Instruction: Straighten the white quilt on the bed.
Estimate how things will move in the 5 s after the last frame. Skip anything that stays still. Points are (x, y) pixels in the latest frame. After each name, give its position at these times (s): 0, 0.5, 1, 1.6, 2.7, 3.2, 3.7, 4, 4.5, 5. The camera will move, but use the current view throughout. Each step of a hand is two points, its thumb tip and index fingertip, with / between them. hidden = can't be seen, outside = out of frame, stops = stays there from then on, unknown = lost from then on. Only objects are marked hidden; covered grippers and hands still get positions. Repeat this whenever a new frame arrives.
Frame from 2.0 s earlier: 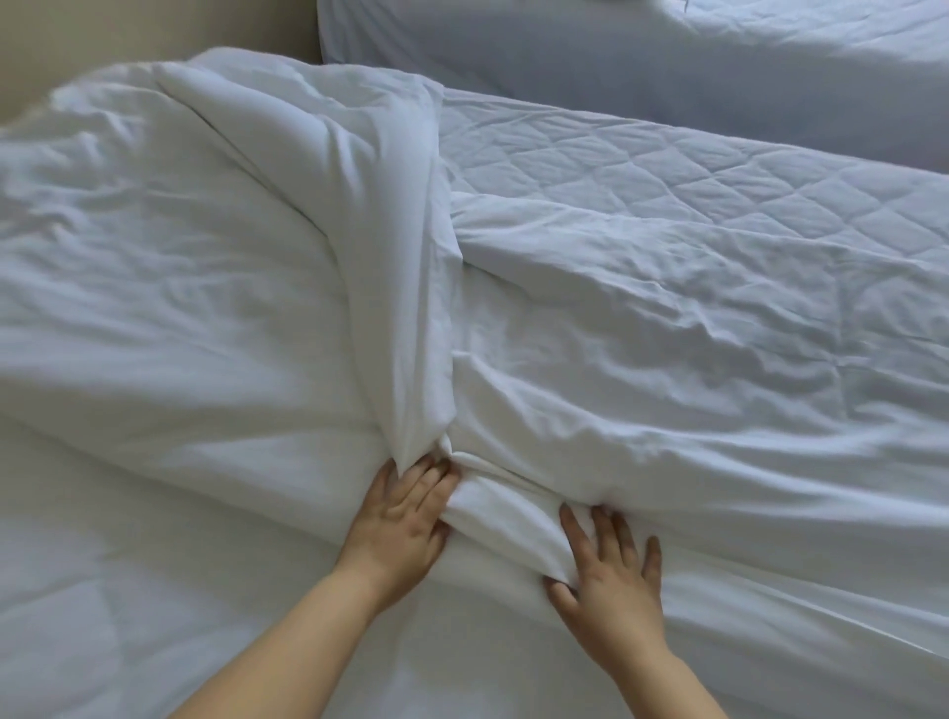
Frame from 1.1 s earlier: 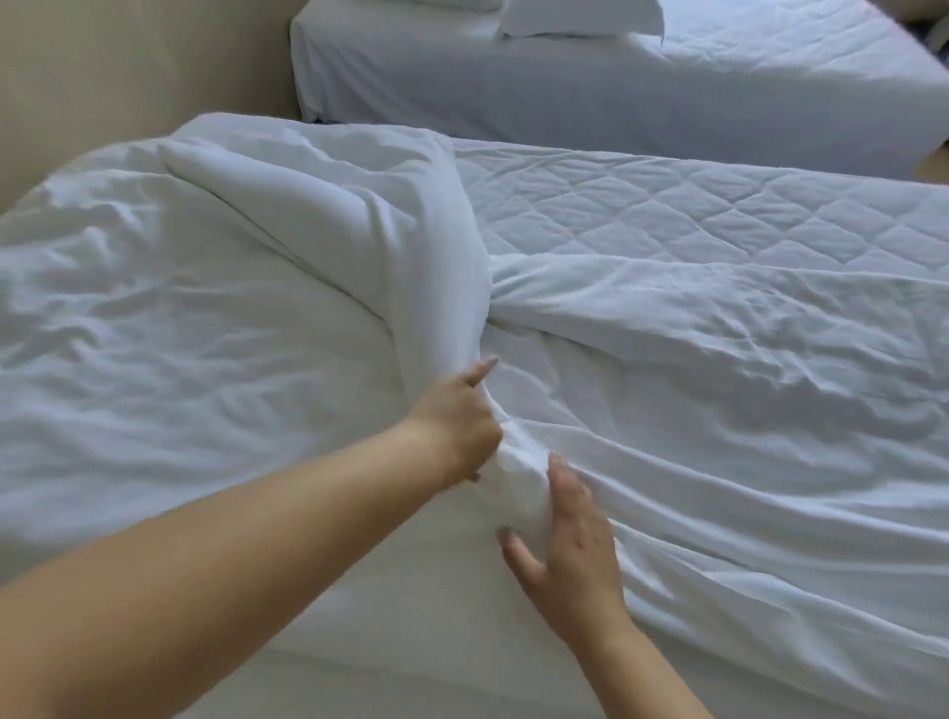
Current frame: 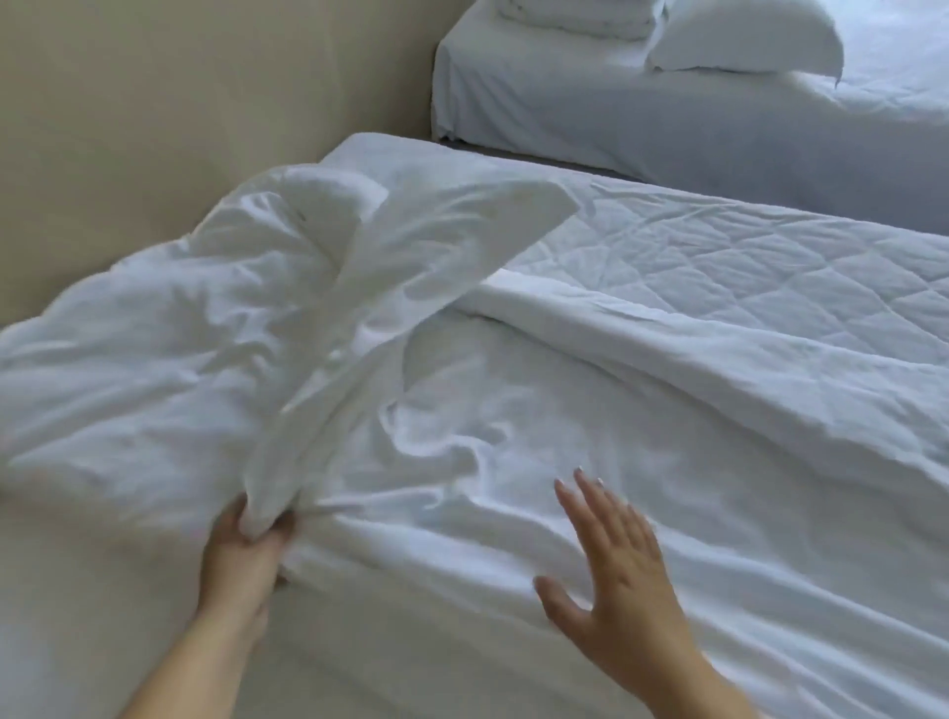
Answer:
white quilt: (474, 430) (445, 421) (394, 375) (322, 372) (750, 568) outside outside outside outside outside
left hand: (305, 501)/(291, 480) (420, 359)/(417, 278) (84, 414)/(82, 421) (181, 375)/(137, 336) (579, 541)/(536, 493) outside/(783, 624) outside/(754, 628) outside outside outside
right hand: (534, 578)/(544, 468) (476, 639)/(461, 539) (399, 473)/(401, 407) (335, 506)/(341, 444) outside outside outside outside outside outside

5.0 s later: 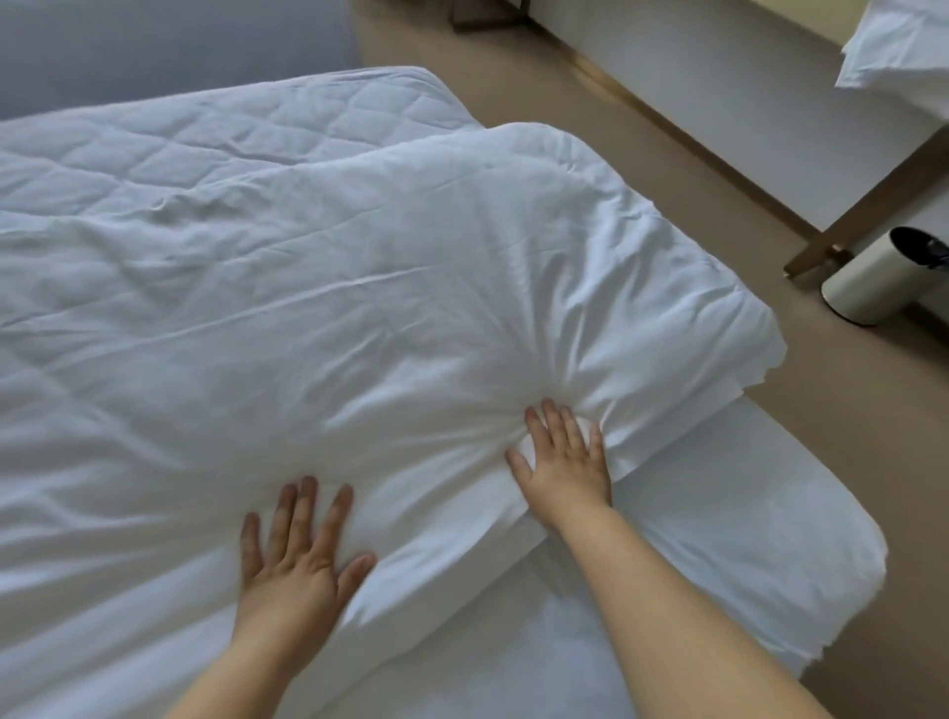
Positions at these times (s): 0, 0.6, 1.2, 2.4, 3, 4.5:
white quilt: (356, 371) (553, 290) (612, 259) (95, 453) (78, 468) outside
left hand: (364, 522)/(340, 499) (586, 372)/(562, 320) (657, 309)/(612, 304) (93, 427)/(104, 456) (223, 322)/(173, 306) outside
right hand: (511, 435)/(530, 392) (635, 307)/(635, 283) (749, 310)/(711, 318) (232, 718)/(186, 692) (390, 424)/(408, 363) (330, 460)/(295, 389)

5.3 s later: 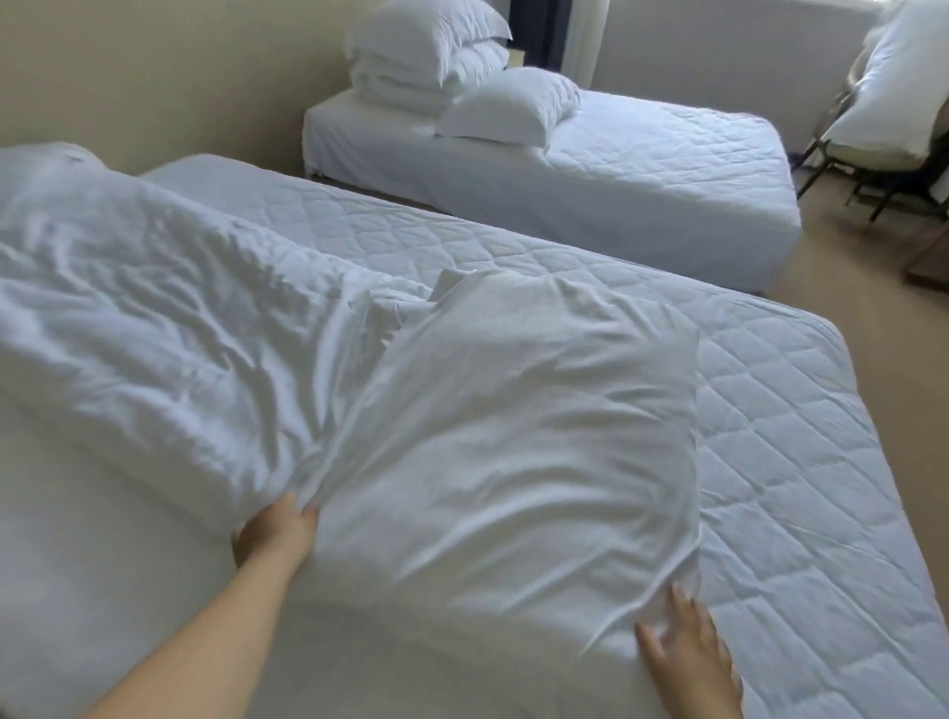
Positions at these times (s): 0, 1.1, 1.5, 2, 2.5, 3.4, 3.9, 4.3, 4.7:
white quilt: (363, 408) (145, 295) (100, 297) (42, 274) (29, 256) (11, 228) (193, 336) (189, 326) (165, 306)
left hand: (311, 495)/(293, 501) (38, 385)/(37, 363) outside outside outside outside (83, 425)/(90, 432) (48, 348)/(81, 344) (50, 307)/(100, 287)
right hand: (629, 602)/(671, 557) (111, 448)/(159, 398) (54, 420)/(134, 385) (21, 325)/(49, 290) outside/(50, 304) outside/(49, 288) (220, 351)/(228, 359) (152, 314)/(235, 329) (134, 301)/(194, 284)

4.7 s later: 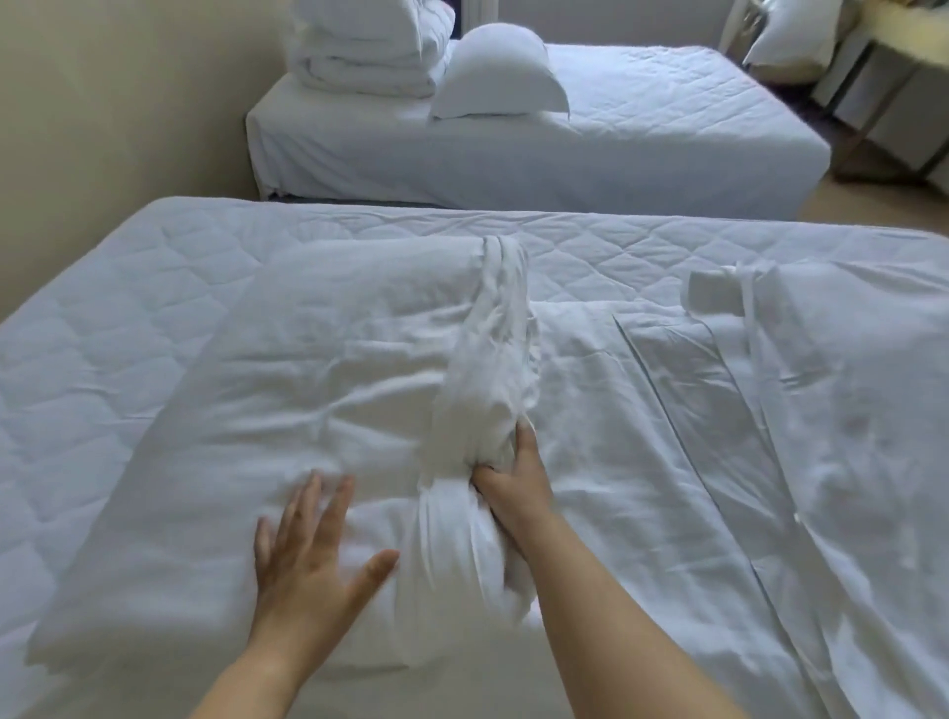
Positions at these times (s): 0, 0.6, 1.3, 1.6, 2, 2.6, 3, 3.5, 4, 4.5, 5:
white quilt: (519, 460) (635, 475) (733, 479) (834, 486) (898, 482) (739, 453) (733, 454) (779, 459) (819, 459) (853, 467) (789, 481)
left hand: (396, 541)/(348, 458) (561, 597)/(522, 474) (863, 495)/(779, 452) (889, 471)/(786, 447) outside/(883, 365) (729, 309)/(657, 288) (712, 428)/(676, 371) (867, 517)/(776, 443) (837, 489)/(785, 445) outside/(846, 477) (820, 533)/(735, 461)
right hand: (470, 469)/(491, 403) (785, 557)/(826, 505) outside/(918, 494) outside/(900, 518) outside (804, 577)/(776, 528) (861, 586)/(840, 530) outside outside outside outside

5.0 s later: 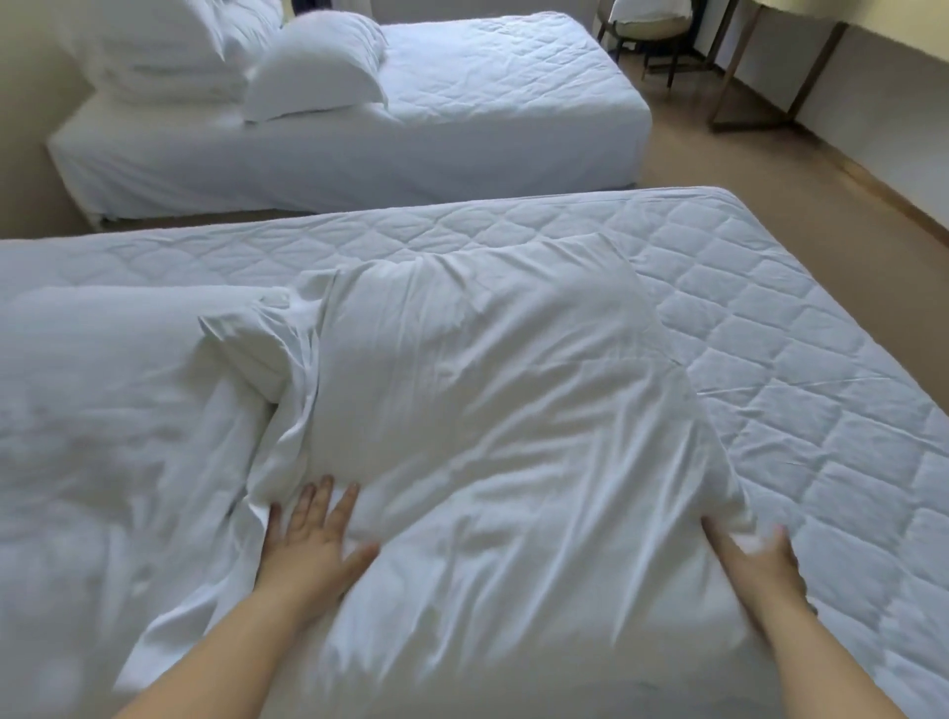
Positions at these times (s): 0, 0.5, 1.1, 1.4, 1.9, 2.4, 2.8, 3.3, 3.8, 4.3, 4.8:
white quilt: (385, 482) (401, 484) (484, 469) (471, 469) (221, 538) outside outside outside outside outside outside
left hand: (389, 530)/(349, 467) (663, 482)/(602, 411) (727, 702)/(665, 520) (657, 608)/(660, 523) (350, 621)/(349, 484) outside outside outside outside outside outside
right hand: (688, 512)/(762, 520) (696, 513)/(682, 514) (685, 406)/(708, 407) (678, 405)/(677, 378) (506, 270)/(506, 221) outside outside outside outside (56, 242)/(103, 214) (96, 361)/(150, 322)

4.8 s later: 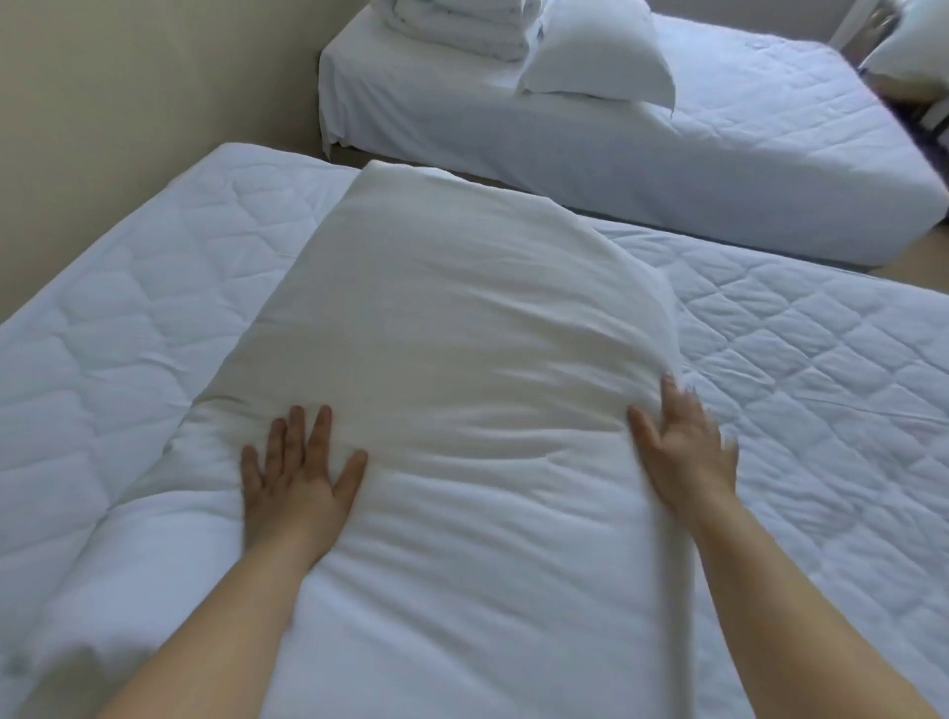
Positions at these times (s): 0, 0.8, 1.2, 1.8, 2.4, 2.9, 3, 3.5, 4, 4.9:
white quilt: (423, 437) (471, 591) (492, 662) (435, 472) (407, 386) (436, 380) (432, 391) (457, 419) (477, 437) (101, 619)
left hand: (353, 442)/(315, 392) outside outside (366, 445)/(329, 404) (343, 425)/(315, 362) (303, 304)/(256, 295) (283, 324)/(219, 313) (318, 403)/(279, 388) (312, 430)/(285, 432) outside
right hand: (630, 402)/(663, 367) outside outside (555, 516)/(592, 405) (552, 282)/(600, 255) (549, 360)/(622, 344) (577, 393)/(661, 392) (582, 443)/(668, 441) (650, 475)/(657, 507) (168, 692)/(188, 579)

